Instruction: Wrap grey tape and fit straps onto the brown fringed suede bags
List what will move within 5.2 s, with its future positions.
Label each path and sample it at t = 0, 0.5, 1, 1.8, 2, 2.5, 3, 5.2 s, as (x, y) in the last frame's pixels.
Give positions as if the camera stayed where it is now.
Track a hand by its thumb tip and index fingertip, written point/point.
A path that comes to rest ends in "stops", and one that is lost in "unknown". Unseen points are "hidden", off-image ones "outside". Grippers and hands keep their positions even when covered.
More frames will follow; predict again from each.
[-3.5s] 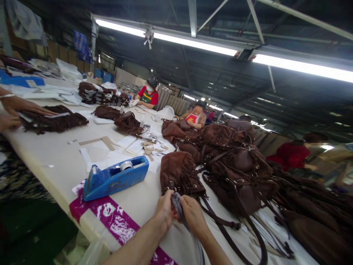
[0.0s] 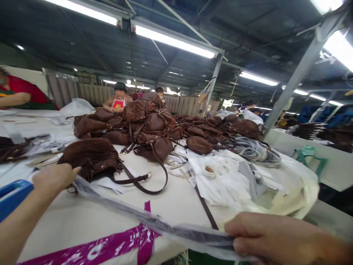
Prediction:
grey wrapped strap: (157, 223) (144, 220) (118, 208) (114, 230) (107, 229) (108, 217) (107, 219) hidden
right hand: (241, 252)/(254, 264) (160, 217)/(165, 217) (174, 200)/(176, 205) (177, 199)/(177, 209) (177, 204)/(173, 210) (173, 202)/(172, 207) (177, 206)/(174, 213) unknown

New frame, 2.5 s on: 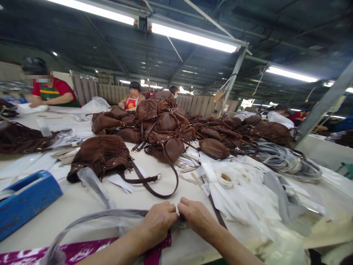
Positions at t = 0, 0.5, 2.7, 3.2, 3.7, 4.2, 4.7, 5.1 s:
grey wrapped strap: (116, 216) (115, 218) hidden hidden (128, 209) (121, 222) (125, 208) (123, 210)
left hand: (170, 221)/(174, 226) (175, 229)/(176, 230) unknown
right hand: (183, 210)/(182, 215) (187, 216)/(184, 223) unknown

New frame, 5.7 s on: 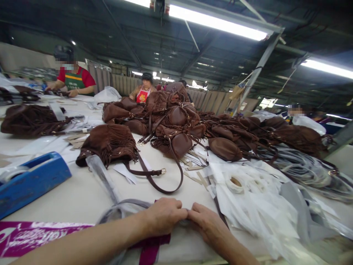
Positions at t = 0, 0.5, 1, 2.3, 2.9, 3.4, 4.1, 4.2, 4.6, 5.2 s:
grey wrapped strap: (126, 205) (127, 206) (130, 210) (182, 220) (183, 220) (140, 215) (180, 242) (179, 235) (185, 226) (192, 230)
left hand: (174, 220)/(179, 221) (178, 223)/(180, 222) (180, 225)/(182, 223) (173, 226)/(184, 217) (176, 225)/(188, 218) (185, 235)/(191, 226) (126, 194)/(121, 200) (153, 222)/(148, 217) (165, 223)/(171, 222) (176, 221)/(192, 228)
right hand: (194, 224)/(189, 228) (190, 226)/(187, 228) (191, 229)/(188, 228) (194, 228)/(193, 233) (191, 227)/(192, 232) (195, 228)/(192, 227) (198, 220)/(198, 225) (196, 217)/(196, 222) (200, 231)/(200, 238) (204, 234)/(201, 243)

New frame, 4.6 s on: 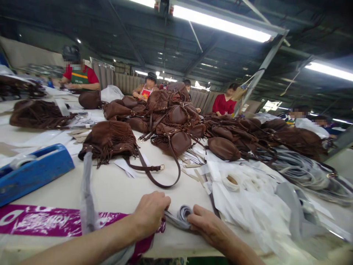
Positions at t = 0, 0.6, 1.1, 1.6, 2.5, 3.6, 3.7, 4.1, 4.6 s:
grey wrapped strap: (179, 218) (186, 222) (190, 213) (188, 210) (189, 209) (186, 228) (145, 216) (183, 222) (178, 217)
left hand: (160, 215)/(165, 214) (170, 213)/(185, 220) (181, 231)/(187, 220) (180, 223)/(185, 216) (184, 225)/(189, 216) (182, 228)/(184, 226) (185, 230)/(187, 225) (178, 223)/(182, 220) (175, 222)/(177, 220)
right hand: (193, 224)/(193, 230) (197, 226)/(193, 234) (194, 234)/(189, 228) (196, 224)/(191, 221) (196, 216)/(191, 217) (200, 235)/(186, 235) (199, 236)/(184, 229) (194, 230)/(189, 234) (189, 228)/(181, 229)

